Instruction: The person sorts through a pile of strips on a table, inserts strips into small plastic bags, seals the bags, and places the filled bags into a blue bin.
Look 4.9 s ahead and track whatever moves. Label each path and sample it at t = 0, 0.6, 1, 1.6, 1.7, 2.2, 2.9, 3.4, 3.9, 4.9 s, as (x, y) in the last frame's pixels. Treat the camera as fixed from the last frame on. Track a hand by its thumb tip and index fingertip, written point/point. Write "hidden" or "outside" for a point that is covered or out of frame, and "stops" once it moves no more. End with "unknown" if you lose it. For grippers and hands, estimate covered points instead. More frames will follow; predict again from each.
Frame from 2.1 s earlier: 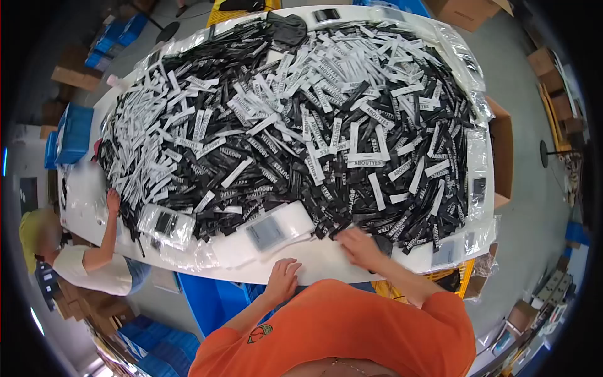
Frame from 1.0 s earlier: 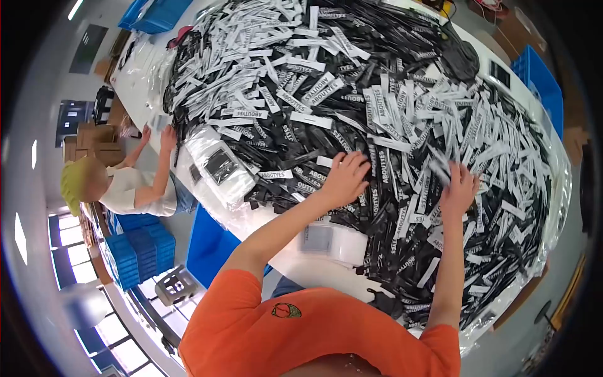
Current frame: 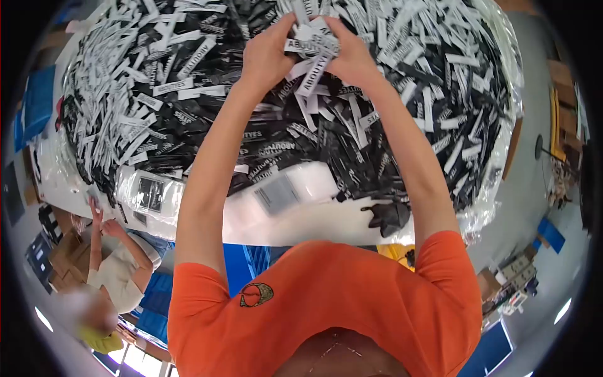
bunch of white strips: (311, 47) (410, 134) (398, 139) (351, 134) (351, 134) hidden hidden hidden hidden hidden
bunch of white strips: hidden hidden hidden hidden (71, 83) (97, 50) (144, 49) (416, 149) (374, 124) (374, 124)
left hand: (297, 53)/(300, 16) (373, 146)/(392, 125) (367, 163)/(374, 122) (322, 164)/(320, 127) (294, 152)/(287, 105) (116, 66)/(107, 28) (136, 43)/(139, 23) (411, 163)/(441, 145) (329, 144)/(331, 114) (179, 25)/outside
right hand: (313, 60)/(317, 19) (431, 166)/(449, 136) (426, 124)/(443, 105) (369, 121)/(380, 95) (374, 124)/(381, 97) (364, 120)/(377, 92) (372, 123)/(378, 93) (432, 161)/(450, 139) (410, 172)/(420, 148) (396, 150)/(403, 132)

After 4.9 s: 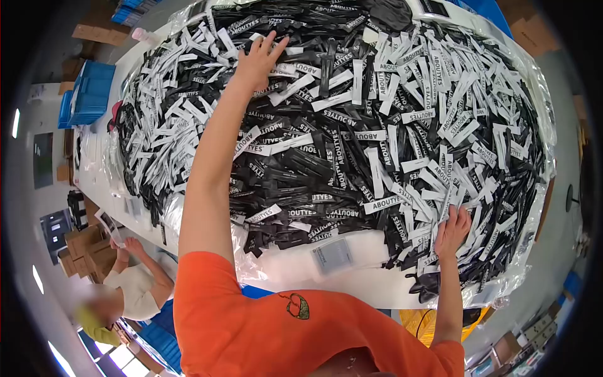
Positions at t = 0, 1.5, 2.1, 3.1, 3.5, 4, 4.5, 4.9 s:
bunch of white strips: (292, 80) (385, 199) (385, 199) hidden hidden hidden hidden hidden
few white strips: hidden (268, 108) (289, 132) (354, 221) stops
bunch of white strips: hidden hidden hidden hidden hidden (303, 141) (249, 95) (233, 71)
left hand: (260, 73)/(284, 44) (307, 163)/(333, 117) (273, 142)/(275, 121) (423, 142)/(430, 114) (336, 176)/(326, 158) (290, 143)/(292, 133) (249, 101)/(244, 89) (230, 87)/(232, 53)

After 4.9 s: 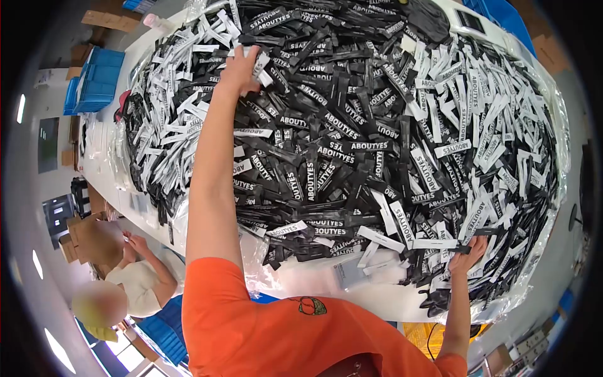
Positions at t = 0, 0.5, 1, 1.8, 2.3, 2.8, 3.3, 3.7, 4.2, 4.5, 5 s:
black fabric face mask: (437, 301) (437, 301) (437, 301) (437, 301) (437, 301) (437, 301) (416, 302) (436, 305) (436, 305) (436, 305) (429, 307)
plain black strip: (363, 313) (363, 313) (363, 313) (363, 313) (363, 313) (363, 313) (363, 313) (363, 313) (363, 313) (363, 313) (406, 306)
bunch of white strips: (258, 68) (408, 183) (492, 288) hidden hidden hidden hidden hidden hidden hidden hidden
left hand: (254, 85)/(258, 47) (399, 184)/(424, 170) (485, 283)/(504, 268) (390, 313)/(401, 309) (393, 318)/(401, 315) (394, 315)/(399, 315) (398, 313)/(403, 314) (379, 312)/(384, 316) (340, 277)/(332, 269) (332, 275)/(322, 268) (398, 318)/(407, 316)
right hand: (458, 250)/(478, 232) (459, 245)/(472, 234) (491, 297)/(499, 292) (392, 292)/(393, 286) (384, 287)/(387, 280) (376, 337)/(378, 330) (417, 314)/(419, 314) (401, 315)/(397, 314) (392, 256)/(388, 254) (388, 296)/(383, 297) (427, 317)/(430, 317)

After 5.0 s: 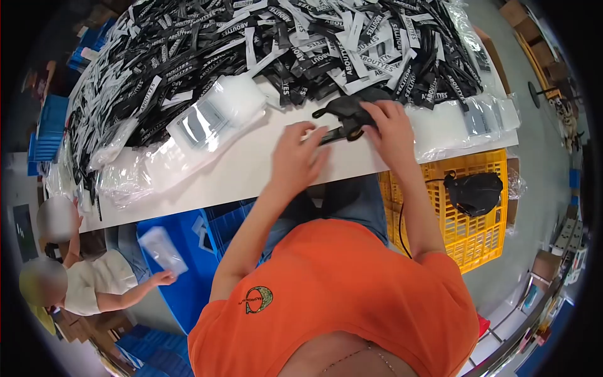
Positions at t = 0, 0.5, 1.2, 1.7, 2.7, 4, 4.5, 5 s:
black fabric face mask: (358, 109) (386, 113) stops
small clear plastic bag: hidden hidden (208, 117) (201, 121) (194, 129) (320, 174) (319, 194) (309, 203)
plain black strip: (330, 136) (329, 141) hidden hidden hidden (311, 110) stops
left hand: (324, 151)/(326, 129) (275, 115)/(271, 103) (202, 107)/(187, 102) (185, 122)/(183, 130) (170, 127)/(167, 125) (314, 151)/(315, 151) (305, 166)/(305, 163) (262, 149)/(280, 141)
right hand: (368, 124)/(365, 110) (345, 147)/(336, 138) (240, 141)/(234, 136) (231, 150)/(230, 140) (225, 154)/(224, 140) (356, 149)/(353, 139) (322, 161)/(321, 171) (296, 143)/(294, 149)

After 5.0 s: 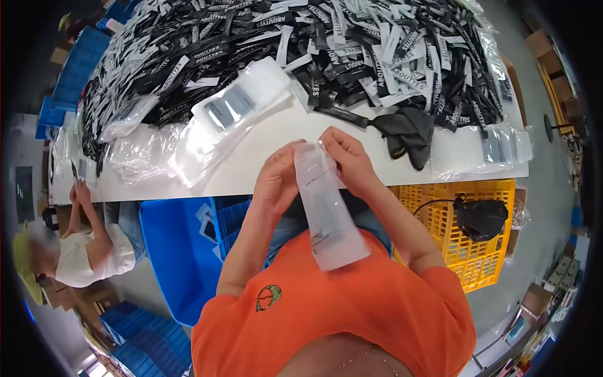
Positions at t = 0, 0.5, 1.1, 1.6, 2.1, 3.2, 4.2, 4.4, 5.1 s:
small clear plastic bag: (328, 207) (268, 192) (282, 169) (302, 176) (307, 177) (305, 186) (306, 187) (296, 200) (264, 220)
pair of black and white strips: hidden (302, 79) (345, 114) (334, 155) (327, 152) (305, 188) (307, 195) (296, 204) (273, 227)
left hand: (289, 147)/(306, 142) (282, 175)/(273, 142) (292, 178)/(280, 134) (318, 192)/(311, 137) (329, 189)/(312, 128) (301, 163)/(301, 161) (293, 165)/(296, 161) (260, 165)/(270, 160) (203, 218)/(215, 218)
right hand: (323, 146)/(320, 152) (319, 80)/(303, 75) (343, 131)/(338, 126) (338, 165)/(334, 146) (341, 151)/(343, 131) (327, 185)/(322, 168) (307, 161)/(302, 161) (292, 168)/(290, 169) (235, 192)/(232, 195)

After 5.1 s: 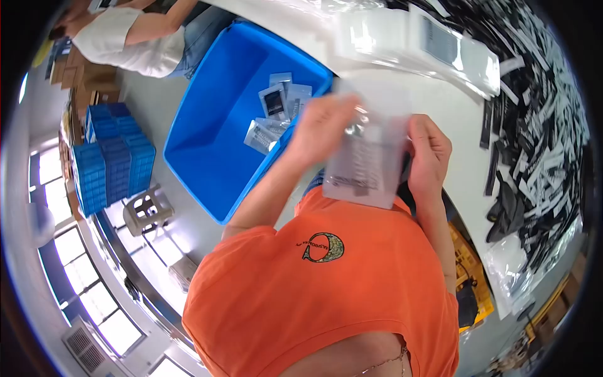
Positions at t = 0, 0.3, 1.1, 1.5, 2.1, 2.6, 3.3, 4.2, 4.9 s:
small clear plastic bag: (367, 151) (270, 133) (270, 133) hidden hidden hidden hidden hidden hidden
small clear plastic bag: hidden hidden (468, 57) (468, 57) (448, 47) (449, 164) (441, 175) (452, 214) (445, 169)
pair of black and white strips: (365, 163) (270, 137) hidden hidden hidden hidden hidden hidden hidden
black printed strip: (492, 170) (491, 172) (490, 179) (508, 170) (505, 205) (497, 191) (488, 177) (493, 181) (463, 183)
white printed strip: hidden hidden (528, 190) (533, 203) (517, 206) (514, 179) (497, 166) (512, 180) (472, 176)
left hand: (354, 104)/(356, 113) (249, 122)/(237, 117) (489, 179)/(501, 180) (508, 175)/(508, 174) (473, 50)/(466, 33) (476, 127)/(476, 124) (465, 141)/(469, 133) (481, 165)/(480, 164) (439, 163)/(472, 152)
right hand: (417, 121)/(406, 118) (488, 141)/(482, 127) (531, 199)/(535, 188) (526, 197)/(526, 189) (507, 186)/(514, 190) (508, 185)/(497, 177) (485, 176)/(477, 172) (486, 181)/(484, 178) (480, 189)/(486, 180)

